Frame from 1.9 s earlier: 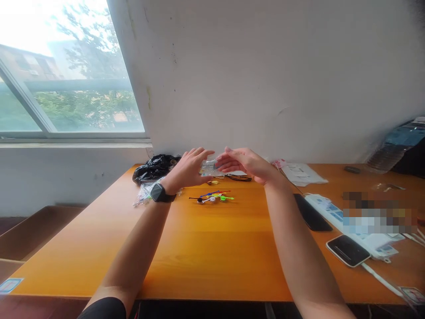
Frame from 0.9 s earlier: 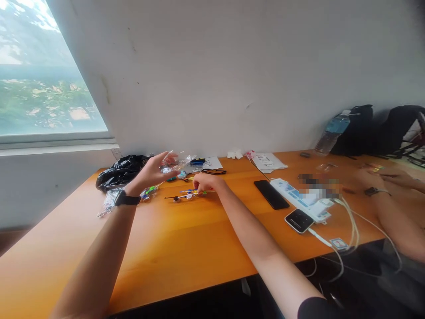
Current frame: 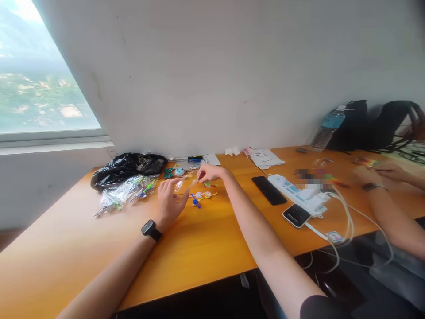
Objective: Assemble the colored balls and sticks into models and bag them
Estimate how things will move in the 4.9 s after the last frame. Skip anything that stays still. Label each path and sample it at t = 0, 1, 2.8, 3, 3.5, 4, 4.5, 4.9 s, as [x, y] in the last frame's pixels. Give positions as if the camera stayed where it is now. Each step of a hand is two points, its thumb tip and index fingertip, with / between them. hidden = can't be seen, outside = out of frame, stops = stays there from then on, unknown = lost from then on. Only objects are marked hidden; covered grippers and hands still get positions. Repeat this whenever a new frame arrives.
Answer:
green ball-and-stick model: [207, 184] [182, 186] [183, 193] [184, 195] [186, 196] [184, 195] stops
red ball-and-stick model: [187, 187] [187, 187] [200, 171] [205, 154] [192, 168] [195, 172] [188, 189] [186, 188]
left hand: [187, 189]/[183, 182] [186, 187]/[179, 179] [196, 192]/[190, 197] [196, 192]/[190, 197] [198, 195]/[195, 195] [196, 192]/[192, 189] [195, 192]/[191, 186] [194, 190]/[190, 190]
right hand: [202, 183]/[198, 182] [182, 178]/[182, 179] [195, 170]/[205, 176] [202, 143]/[205, 153] [187, 159]/[186, 162] [193, 162]/[190, 163] [188, 165]/[184, 162] [181, 177]/[190, 180]

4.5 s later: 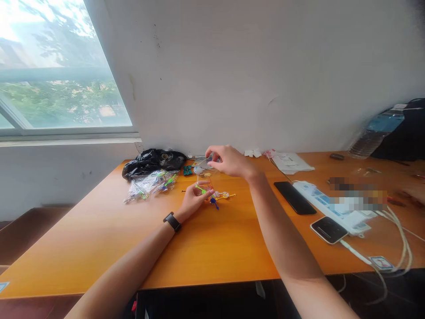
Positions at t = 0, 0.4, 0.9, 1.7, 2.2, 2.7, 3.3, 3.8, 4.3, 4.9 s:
clear plastic bag: [207, 182] [203, 182] [205, 175] [212, 168] [193, 171] [174, 167] [195, 181] [205, 184] stops
green ball-and-stick model: [203, 191] [202, 191] [204, 183] [210, 178] [197, 185] [176, 180] [190, 188] [202, 194] stops
red ball-and-stick model: [208, 187] [207, 186] [209, 180] [218, 177] [202, 178] [182, 176] hidden hidden hidden hidden
blue ball-and-stick model: [213, 201] [213, 201] [213, 201] [213, 201] [213, 201] [213, 201] [209, 181] [208, 163] [212, 174] [212, 191]
left hand: [216, 191]/[211, 185] [214, 189]/[210, 189] [214, 189]/[211, 187] [204, 180]/[203, 186] [208, 184]/[204, 181] [191, 173]/[189, 175] [207, 183]/[203, 186] [217, 193]/[213, 196] stops
right hand: [211, 164]/[207, 160] [204, 175]/[212, 178] [210, 160]/[212, 165] [218, 155]/[218, 159] [204, 158]/[203, 157] [208, 192]/[209, 189] [216, 173]/[217, 173] [220, 153]/[217, 153] [215, 164]/[212, 167] [212, 172]/[207, 177]

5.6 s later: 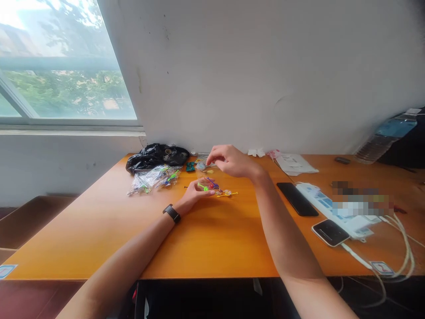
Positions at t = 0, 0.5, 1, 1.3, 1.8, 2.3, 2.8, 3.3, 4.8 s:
clear plastic bag: [207, 180] [179, 163] [174, 162] [177, 162] [214, 185] [216, 186] [215, 185] [215, 186] [207, 177]
green ball-and-stick model: [205, 189] [188, 176] [182, 174] [185, 176] [207, 193] [208, 194] [210, 194] [211, 195] hidden
red ball-and-stick model: [208, 183] hidden hidden hidden [211, 189] [212, 190] [214, 191] hidden [203, 183]
blue ball-and-stick model: [214, 186] [193, 169] [188, 167] [190, 167] [218, 195] [219, 195] [220, 193] [219, 194] hidden
black ball-and-stick model: [196, 189] [196, 189] [195, 188] [205, 171] [230, 143] [221, 161] [221, 174] [222, 185] [207, 181]
white ball-and-stick model: [219, 191] [219, 191] [219, 191] [219, 191] hidden hidden hidden hidden [227, 157]
left hand: [218, 192]/[216, 183] [193, 168]/[191, 170] [181, 161]/[182, 166] [189, 164]/[189, 168] [223, 197]/[220, 197] [224, 198]/[221, 197] [224, 199]/[221, 194] [224, 201]/[221, 195] [216, 187]/[214, 184]
right hand: [217, 162]/[209, 168] [217, 154]/[212, 155] [195, 193]/[195, 189] [207, 173]/[209, 171] [230, 139]/[236, 141] [220, 159]/[223, 161] [223, 166]/[225, 169] [225, 179]/[224, 181] [223, 159]/[225, 156]

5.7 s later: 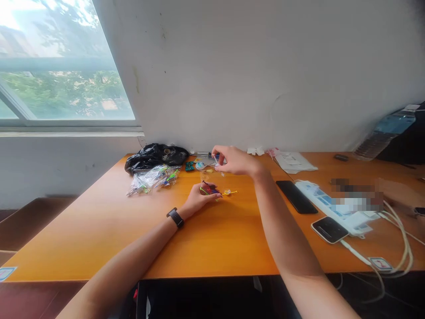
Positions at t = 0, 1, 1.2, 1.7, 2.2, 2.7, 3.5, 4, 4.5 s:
clear plastic bag: [212, 182] [198, 175] [200, 175] [200, 177] [202, 178] [207, 181] [209, 182] [207, 175] [205, 164]
green ball-and-stick model: hidden [197, 189] [199, 189] hidden hidden hidden hidden hidden [202, 176]
red ball-and-stick model: [208, 188] hidden hidden [199, 183] [199, 184] [201, 185] [205, 187] [204, 181] [206, 170]
black ball-and-stick model: [212, 187] [200, 179] [202, 179] [203, 182] [205, 183] [208, 186] [211, 188] [209, 180] [208, 170]
white ball-and-stick model: [216, 159] [205, 184] [207, 184] [208, 186] [211, 188] [214, 190] [215, 192] hidden hidden
yellow ball-and-stick model: [227, 192] [227, 192] [226, 194] [225, 194] [225, 160] [211, 162] [214, 181] [214, 182] [213, 169]
left hand: [222, 194]/[217, 189] [207, 181]/[204, 179] [208, 182]/[205, 181] [211, 190]/[208, 183] [211, 191]/[209, 183] [214, 197]/[213, 186] [216, 198]/[213, 189] [214, 187]/[212, 182] [211, 185]/[210, 178]
right hand: [218, 169]/[215, 160] [232, 194]/[228, 186] [231, 199]/[229, 192] [233, 195]/[232, 190] [230, 156]/[231, 156] [217, 151]/[214, 153] [212, 169]/[211, 172] [216, 167]/[216, 170] [212, 154]/[212, 158]

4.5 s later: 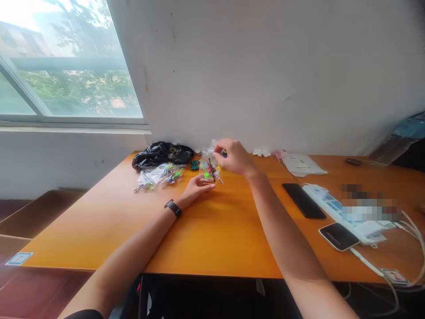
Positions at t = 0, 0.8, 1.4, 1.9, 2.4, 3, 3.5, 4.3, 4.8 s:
clear plastic bag: [211, 164] [214, 150] [216, 176] [216, 176] [210, 177] [214, 180] [214, 180] [215, 181] [218, 181]
green ball-and-stick model: [207, 175] [208, 163] [212, 182] [214, 183] [207, 183] [211, 185] stops
red ball-and-stick model: [211, 169] [211, 156] [212, 172] [212, 172] [207, 172] hidden hidden hidden [215, 181]
black ball-and-stick model: [212, 170] [214, 157] [216, 175] [216, 176] hidden hidden hidden hidden [221, 184]
yellow ball-and-stick model: [218, 169] [222, 159] [220, 184] [222, 181] [222, 182] [222, 183] [222, 184] [223, 184] [227, 186]
left hand: [216, 185]/[214, 178] [192, 165]/[206, 174] [194, 165]/[208, 173] [207, 176]/[214, 178] [220, 189]/[217, 186] [221, 191]/[219, 185] [221, 191]/[219, 186] [222, 191]/[220, 187] [225, 193]/[225, 190]
right hand: [217, 154]/[217, 157] [225, 144]/[223, 146] [219, 163]/[221, 166] [217, 158]/[219, 161] [214, 174]/[206, 166] [212, 178]/[208, 171] [211, 178]/[212, 173] [210, 177]/[211, 171] [219, 171]/[219, 170]

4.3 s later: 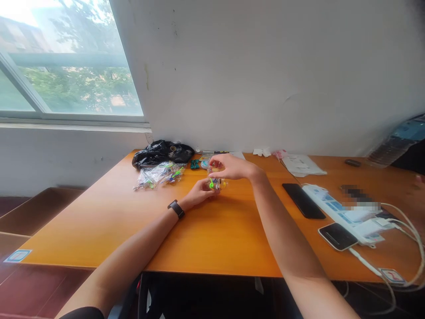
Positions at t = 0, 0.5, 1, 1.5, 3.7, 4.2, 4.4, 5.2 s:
clear plastic bag: [216, 180] [219, 180] [219, 180] [220, 179] [214, 194] [215, 197] [214, 202] [226, 212]
green ball-and-stick model: [212, 185] [213, 187] [213, 187] [213, 186] [206, 199] [207, 201] [205, 207] [217, 217]
red ball-and-stick model: hidden [216, 180] [217, 180] [217, 179] [210, 193] [211, 195] [210, 200] [222, 209]
blue ball-and-stick model: hidden hidden hidden hidden [212, 199] [213, 200] [212, 206] [224, 215]
black ball-and-stick model: hidden [222, 183] [223, 183] hidden [214, 194] [215, 197] [214, 201] [226, 212]
white ball-and-stick model: hidden hidden hidden hidden [215, 200] [216, 201] [215, 207] [228, 217]
yellow ball-and-stick model: [224, 183] [228, 185] [228, 184] [228, 186] [220, 201] [221, 203] [220, 208] [233, 217]
left hand: [223, 190]/[221, 187] [226, 192]/[226, 189] [226, 190]/[224, 191] [225, 189]/[223, 191] [215, 176]/[211, 185] [216, 178]/[210, 186] [216, 179]/[212, 179] [226, 189]/[222, 187]
right hand: [211, 176]/[212, 170] [220, 170]/[220, 170] [223, 169]/[224, 172] [227, 164]/[225, 167] unknown

